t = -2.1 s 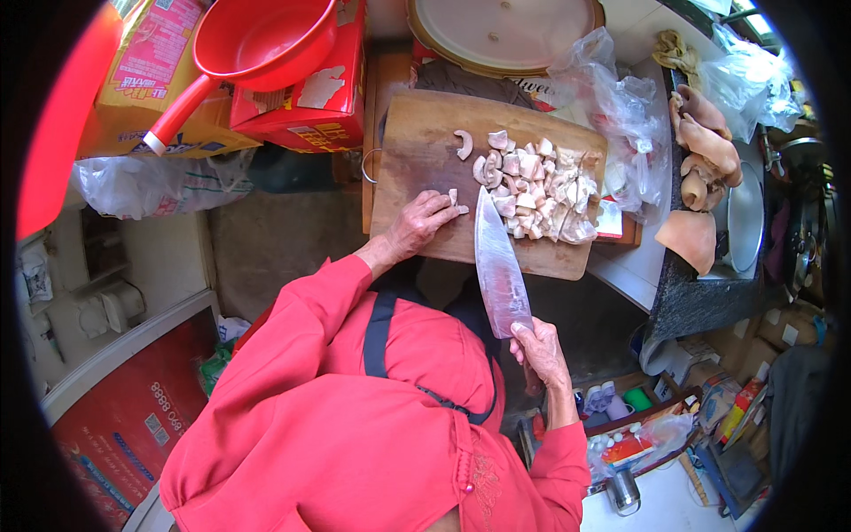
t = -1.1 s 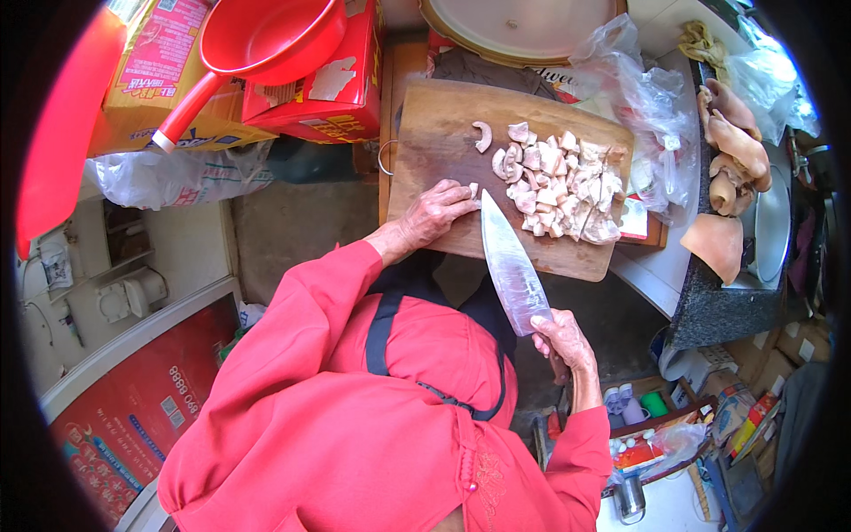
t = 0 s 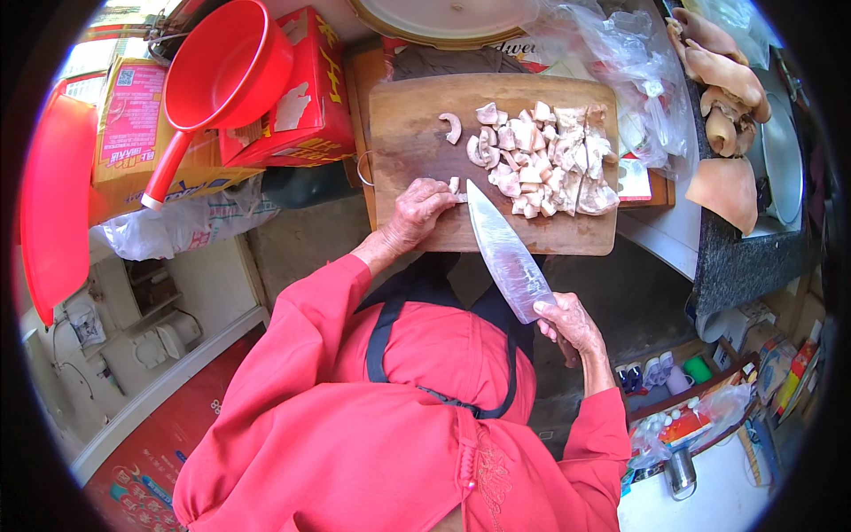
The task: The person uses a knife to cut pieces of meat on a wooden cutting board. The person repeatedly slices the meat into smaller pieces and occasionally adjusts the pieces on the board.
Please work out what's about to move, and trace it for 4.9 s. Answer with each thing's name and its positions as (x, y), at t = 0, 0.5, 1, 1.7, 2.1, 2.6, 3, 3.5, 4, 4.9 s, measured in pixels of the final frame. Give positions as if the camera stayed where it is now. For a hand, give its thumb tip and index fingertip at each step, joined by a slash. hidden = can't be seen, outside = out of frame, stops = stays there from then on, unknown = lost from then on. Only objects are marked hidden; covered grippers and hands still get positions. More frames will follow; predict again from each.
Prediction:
large kitchen knife: (512, 263) (511, 267) (516, 269) (511, 270) (504, 268) (509, 272) (503, 264) (495, 255) stops
right hand: (538, 305)/(538, 316) (535, 309)/(537, 321) (550, 308)/(552, 321) (542, 307)/(545, 317) (531, 306)/(531, 317) (539, 313)/(541, 325) (529, 304)/(531, 315) (519, 291)/(514, 298) (516, 296)/(517, 304) (511, 297)/(517, 306)

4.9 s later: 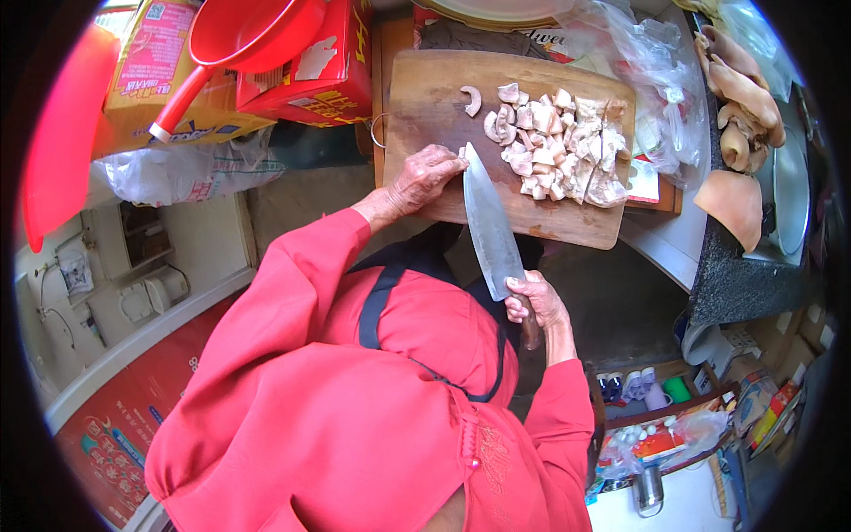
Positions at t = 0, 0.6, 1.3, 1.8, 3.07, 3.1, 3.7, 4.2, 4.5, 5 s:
large kitchen knife: (495, 237) (484, 243) (477, 235) (477, 233) (525, 251) (526, 251) (594, 305) (638, 368) (633, 376) (628, 369)
small pale meat strip: (463, 154) (462, 152) (462, 154) (461, 150) (437, 153) stops
left hand: (454, 170)/(465, 164) (452, 168)/(466, 159) (458, 171)/(473, 155) (454, 178)/(461, 152) (484, 167)/(482, 141) (492, 167)/(489, 139) (611, 224)/(616, 213) (775, 194)/(774, 178) (722, 106)/(717, 91) (769, 147)/(771, 147)
right hand: (509, 279)/(513, 289) (499, 281)/(498, 292) (490, 286)/(481, 302) (495, 275)/(493, 292) (529, 308)/(526, 317) (529, 310)/(526, 319) (581, 362)/(569, 372) (606, 408)/(595, 410) (596, 411)/(576, 418) (582, 397)/(565, 403)

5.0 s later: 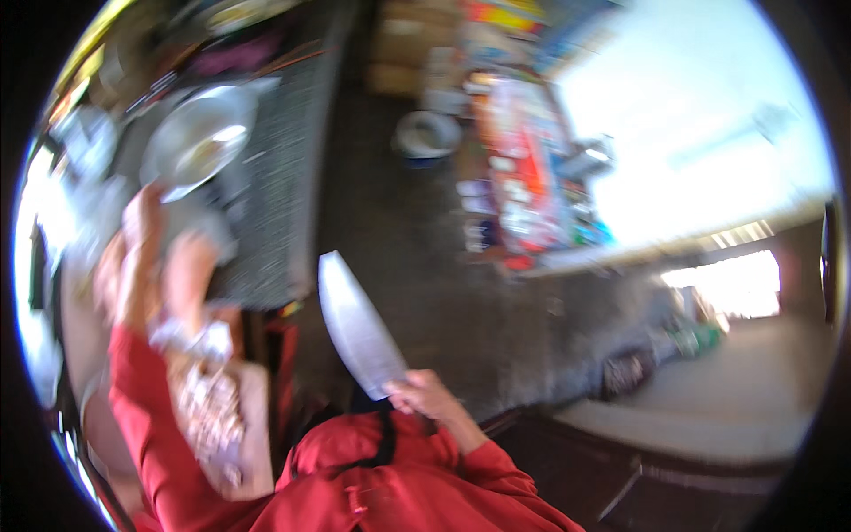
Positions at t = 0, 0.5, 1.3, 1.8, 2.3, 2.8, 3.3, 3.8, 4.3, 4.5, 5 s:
large kitchen knife: (362, 335) (317, 388) (280, 408) stops
small pale meat strip: (243, 467) (243, 467) (226, 459) (232, 470) (232, 465) (230, 462) (227, 466) (203, 457) (207, 475) stops
curved pale meat slice: (211, 447) (211, 447) (211, 447) (211, 447) (211, 447) (211, 447) (211, 447) (211, 447) (213, 433) (213, 428) (213, 443)
left hand: (150, 225)/(152, 215) (199, 456)/(198, 452) (240, 460)/(226, 456) (229, 471)/(233, 461) (230, 466)/(233, 456) (232, 463)/(234, 449) (228, 465)/(229, 456) (205, 447)/(199, 443) (214, 440)/(207, 433) (210, 421)/(208, 420) (208, 442)/(211, 438)
right hand: (388, 385)/(397, 399) (359, 417)/(369, 419) (322, 429)/(331, 428) stops

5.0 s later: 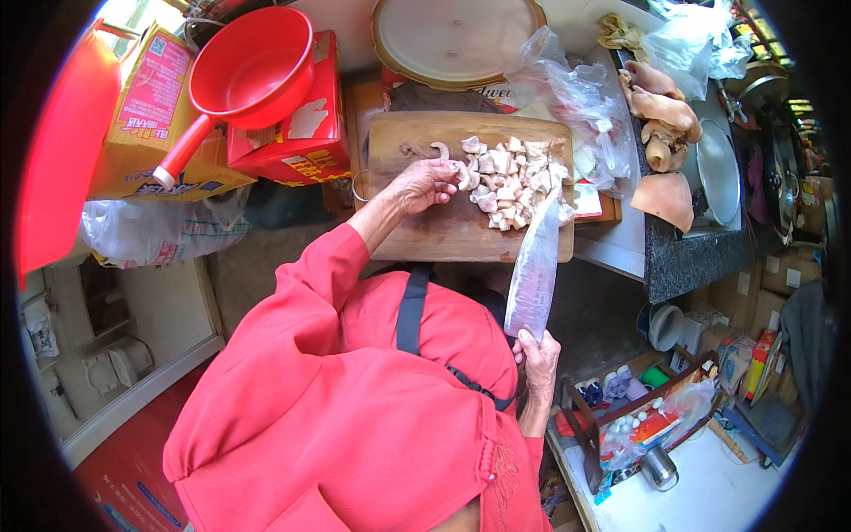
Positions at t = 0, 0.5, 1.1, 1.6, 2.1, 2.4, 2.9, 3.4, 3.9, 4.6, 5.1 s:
large kitchen knife: (533, 277) (524, 277) (524, 275) (524, 275) (499, 275) (484, 267) (478, 271) (484, 268) (485, 264) (468, 261) (592, 302)
curved pale meat slice: (461, 174) (459, 185) (455, 195) (457, 207) (440, 204) stops
left hand: (454, 164)/(459, 169) (450, 175)/(457, 179) (448, 188)/(470, 183) (461, 205)/(465, 201) (415, 222)/(416, 215) (429, 218)/(435, 209) (432, 219)/(438, 210) (429, 218)/(436, 209) (424, 221)/(436, 209) (418, 218)/(443, 205) (414, 216)/(431, 204)
right hand: (523, 330)/(518, 335) (519, 329)/(515, 334) (520, 328)/(516, 332) (519, 328)/(516, 332) (507, 326)/(506, 334) (499, 315)/(498, 324) (496, 316)/(494, 325) (509, 306)/(509, 316) (511, 302)/(514, 313) (486, 304)/(488, 312) (577, 354)/(567, 354)

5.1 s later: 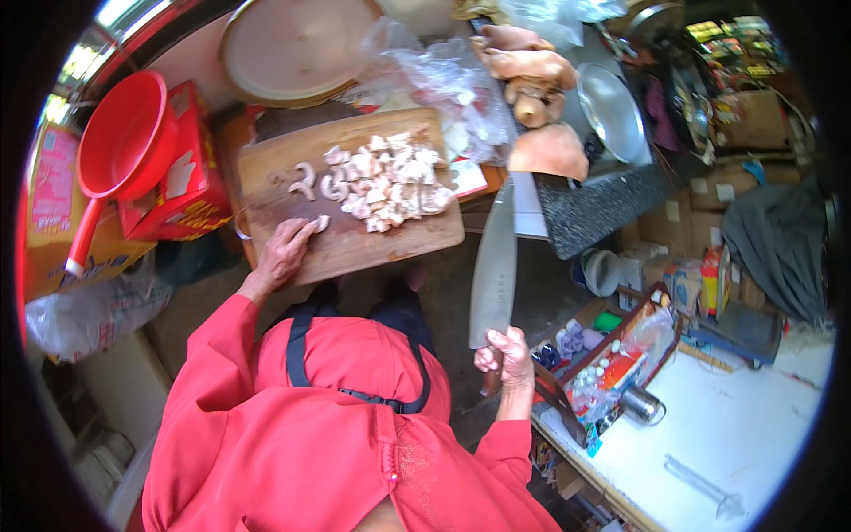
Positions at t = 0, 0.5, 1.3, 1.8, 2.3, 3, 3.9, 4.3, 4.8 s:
large kitchen knife: (495, 277) (621, 230) (604, 221) (629, 269) (596, 322) (520, 301) (457, 269) stops
left hand: (301, 240)/(312, 224) (300, 237)/(310, 222) (301, 237)/(311, 222) (307, 238)/(309, 220) (450, 7)/outside (313, 256)/(314, 247) (317, 222)/(322, 219) (309, 223)/(310, 214) (307, 199)/(305, 191)
right hand: (493, 332)/(484, 334) (616, 286)/(621, 283) (600, 266)/(611, 258) (609, 313)/(608, 313) (567, 361)/(562, 363) (500, 345)/(497, 346) (456, 329)/(454, 327) unknown

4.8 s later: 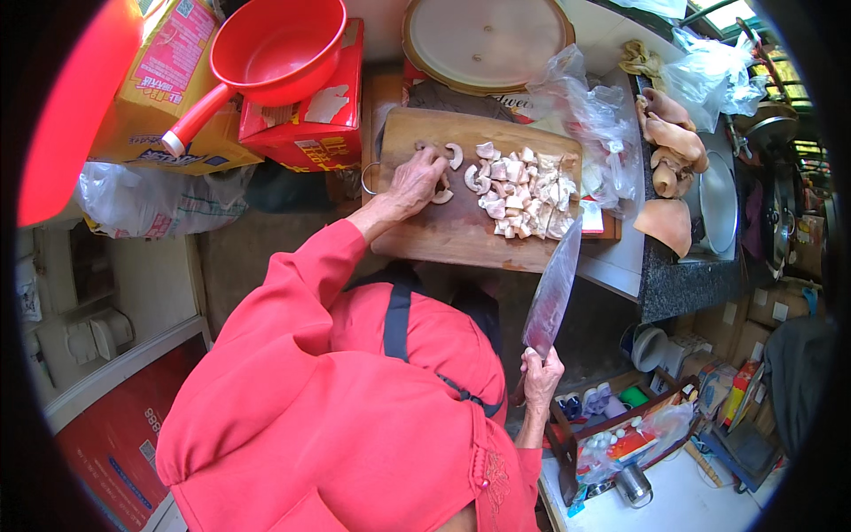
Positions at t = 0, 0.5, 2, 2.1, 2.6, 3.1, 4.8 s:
large kitchen knife: (552, 295) (550, 295) (551, 293) (551, 290) (540, 278) (521, 255) (488, 273)
small pale meat strip: (443, 176) (427, 189) (440, 174) stops
curved pale meat slice: (443, 198) (443, 198) (443, 198) (443, 198) (443, 198) (451, 169) (453, 204)
left hand: (439, 179)/(442, 171) (423, 189)/(423, 186) (412, 225)/(424, 218) (417, 236)/(426, 228) (439, 182)/(433, 160) (441, 181)/(443, 177) (444, 226)/(458, 212)
right hand: (532, 351)/(529, 347) (529, 350)/(527, 348) (531, 344)/(528, 342) (532, 342)/(528, 340) (523, 334)/(521, 335) (510, 318)/(511, 314) (502, 336)/(514, 317)

